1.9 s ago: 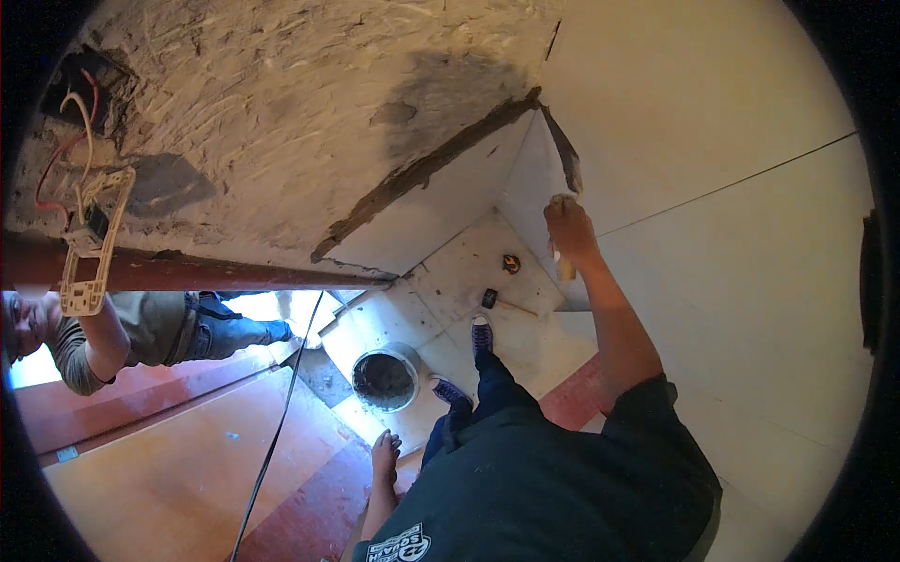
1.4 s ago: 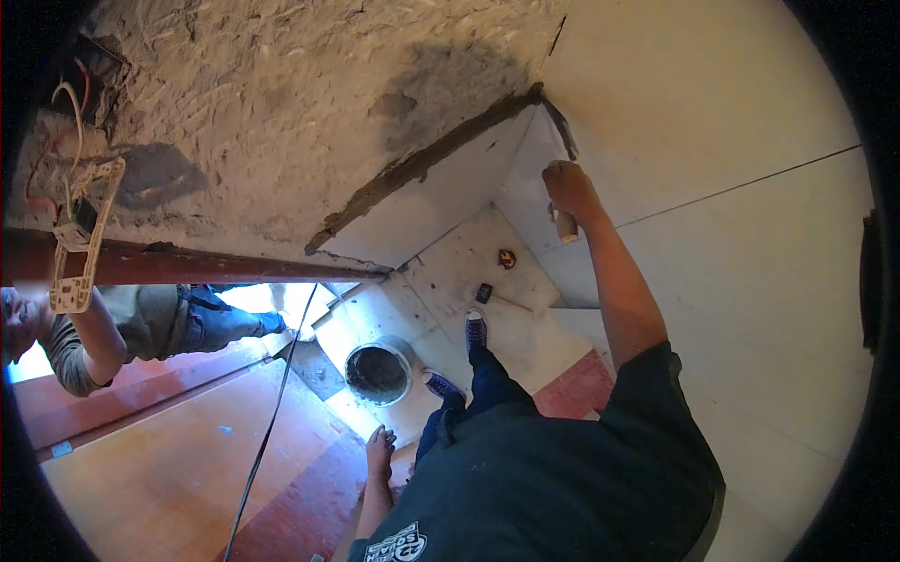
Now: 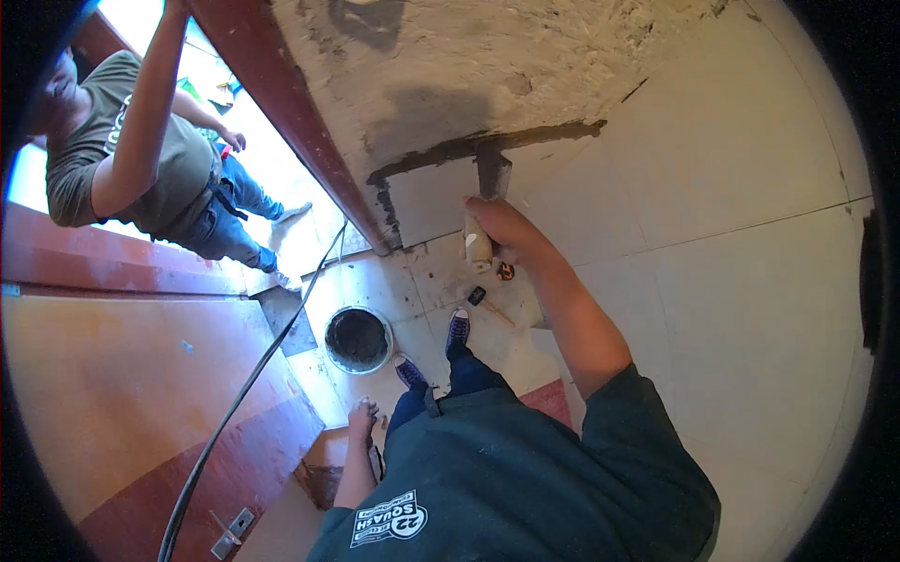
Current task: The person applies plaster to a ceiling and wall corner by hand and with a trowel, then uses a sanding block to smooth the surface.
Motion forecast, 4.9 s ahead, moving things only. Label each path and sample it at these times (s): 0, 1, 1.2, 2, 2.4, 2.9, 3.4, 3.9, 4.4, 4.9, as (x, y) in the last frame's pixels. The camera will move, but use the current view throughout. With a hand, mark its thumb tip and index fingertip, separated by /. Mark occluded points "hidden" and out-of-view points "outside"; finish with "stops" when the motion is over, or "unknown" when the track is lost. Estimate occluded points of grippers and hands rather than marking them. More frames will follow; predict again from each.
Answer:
pointed trowel with wooden handle: (489, 194) (456, 219) (476, 216) (470, 207) (496, 215) (452, 206) (448, 228) (475, 207) (468, 195) (471, 187)
left hand: (365, 399)/(369, 397) (362, 403)/(366, 399) (364, 408)/(368, 406) (376, 428)/(377, 426) stops
right hand: (466, 201)/(467, 215) (445, 246)/(447, 254) (474, 263)/(477, 257) (490, 222)/(495, 210) (515, 240)/(517, 230) (467, 242)/(472, 236) (463, 252)/(469, 261) (495, 235)/(500, 224) (493, 210)/(497, 200) (501, 208)/(504, 201)

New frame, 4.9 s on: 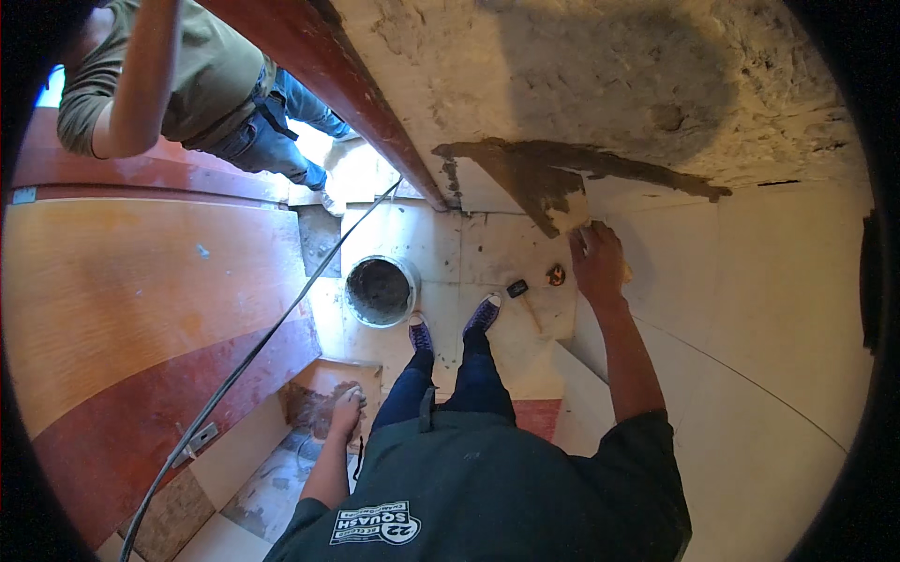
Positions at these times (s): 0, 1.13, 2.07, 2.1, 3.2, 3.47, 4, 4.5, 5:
pointed trowel with wooden handle: (553, 198) (546, 184) (562, 237) (567, 236) (617, 205) (577, 196) (468, 177) (418, 307) (391, 320)
left hand: (357, 395)/(358, 388) (350, 395)/(354, 391) (340, 384)/(344, 380) (339, 384)/(342, 380) (319, 396)/(320, 392) (318, 397)/(318, 393) (309, 409)/(310, 404) (323, 420)/(327, 424) (315, 440)/(315, 452)
right hand: (577, 238)/(584, 230) (576, 216)/(584, 205) (573, 281)/(577, 274) (568, 282)/(570, 276) (609, 229)/(596, 221) (554, 222)/(550, 217) (458, 218)/(446, 213) (411, 330)/(408, 339) (371, 331)/(377, 333)

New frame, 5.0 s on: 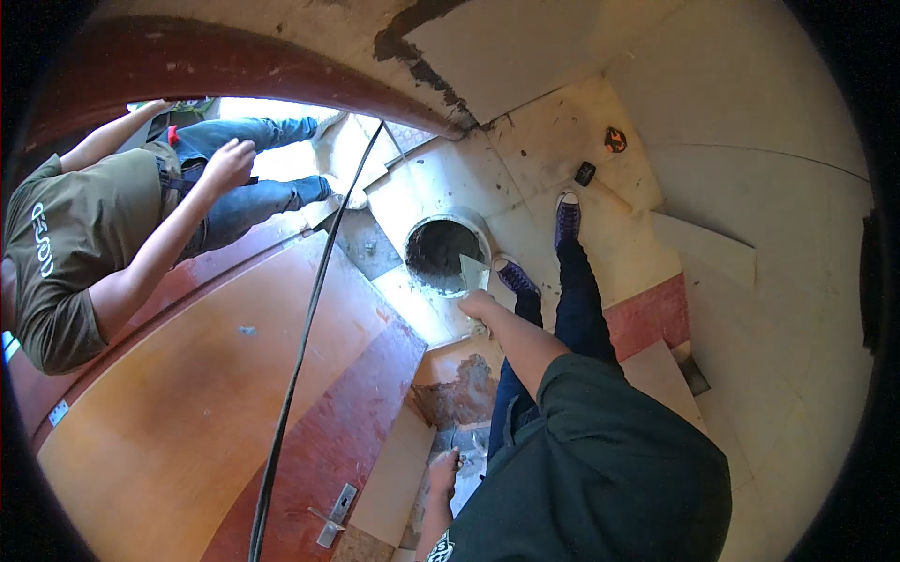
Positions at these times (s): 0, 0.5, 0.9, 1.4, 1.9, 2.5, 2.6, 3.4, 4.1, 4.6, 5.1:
left hand: (456, 449)/(461, 461) (452, 441)/(457, 444) (427, 388)/(440, 377) (434, 410)/(458, 392) (484, 401)/(490, 401) (487, 432)/(495, 433) (470, 433)/(478, 433) (378, 384)/(384, 388) (317, 340)/(317, 330) (287, 319)/(291, 313) (275, 320)/(282, 329)
right hand: (458, 305)/(467, 303) (461, 313)/(464, 317) (435, 384)/(429, 366) (596, 223)/(607, 213) (491, 271)/(496, 257) (529, 311)/(541, 298) (547, 298)/(558, 287) (542, 310)/(550, 313) (414, 331)/(422, 325) (462, 368)/(465, 365) (442, 351)/(447, 347)

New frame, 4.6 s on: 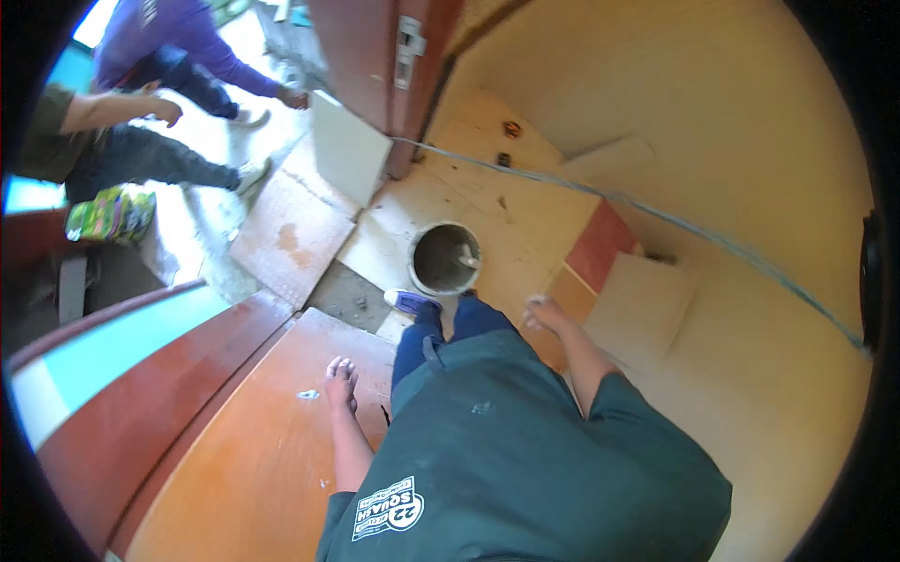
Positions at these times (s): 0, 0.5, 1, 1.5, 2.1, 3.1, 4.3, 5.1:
green sanding sponge: hidden hidden hidden hidden hidden (109, 338) (96, 312) (58, 280)
left hand: (342, 363)/(341, 358) (332, 367)/(342, 374) (324, 366)/(332, 373) (229, 308)/(234, 308) (193, 289)/(204, 293) (116, 275)/(123, 275) (112, 294)/(126, 308) (67, 285)/(90, 283)
right hand: (526, 302)/(523, 304) (506, 295)/(504, 297) (454, 304)/(456, 311) (377, 243)/(386, 244) (200, 78)/(207, 83) (88, 161)/(96, 159) (84, 227)/(87, 229) (75, 277)/(80, 291)

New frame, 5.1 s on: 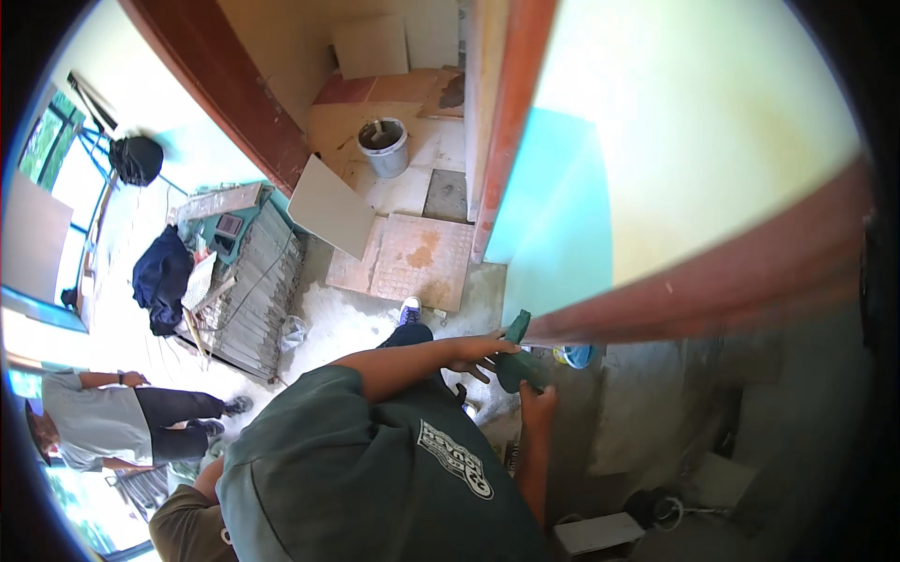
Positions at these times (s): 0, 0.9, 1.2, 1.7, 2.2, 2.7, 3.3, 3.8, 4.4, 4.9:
green sanding sponge: (517, 362) (432, 146) (445, 123) (446, 75) (426, 57) (425, 50) (411, 42) (325, 47) (218, 94) (196, 115)
left hand: (518, 349)/(510, 343) (320, 247)/(321, 242) (322, 204)/(325, 210) (340, 152)/(338, 166) (355, 108)/(357, 119) (370, 85)/(372, 95) (374, 93)/(374, 101) (330, 97)/(331, 104) (238, 55)/(250, 61) (246, 65)/(253, 67)
right hand: (521, 383)/(536, 372) (442, 166)/(447, 170) (454, 140)/(464, 143) (451, 81)/(462, 89) (429, 61)/(437, 66) (427, 53)/(433, 57) (410, 44)/(414, 47) (328, 52)/(331, 56) (229, 115)/(228, 116) (205, 141)/(206, 140)

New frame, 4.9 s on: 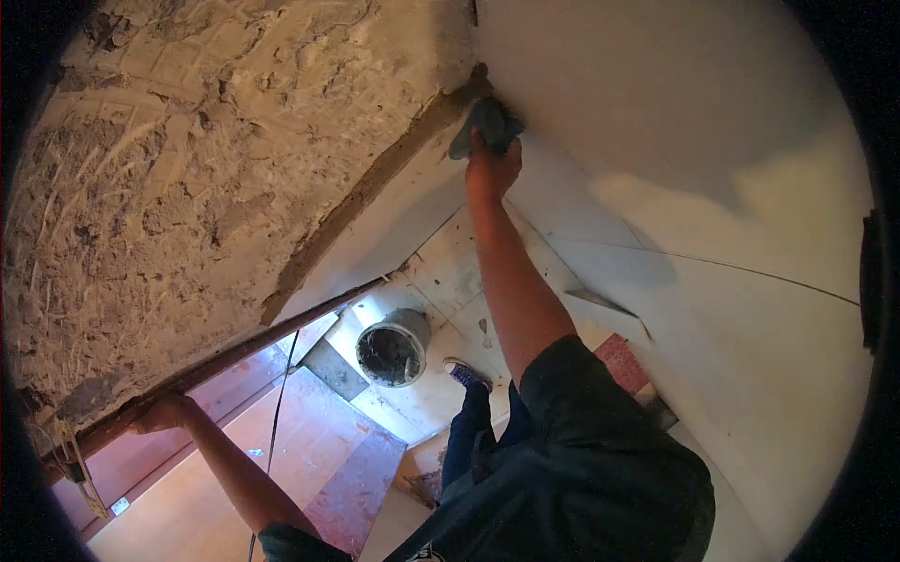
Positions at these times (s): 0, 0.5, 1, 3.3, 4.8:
green sanding sponge: (485, 128) (491, 119) (484, 120) (292, 322) (377, 406)
left hand: (127, 403)/(124, 401) (135, 419)/(129, 413) (131, 423)/(126, 408) (417, 478)/(422, 475) (379, 440)/(377, 417)
right hand: (475, 130)/(494, 132) (481, 121)/(496, 115) (477, 128)/(491, 113) (295, 328)/(295, 306) (389, 411)/(382, 389)

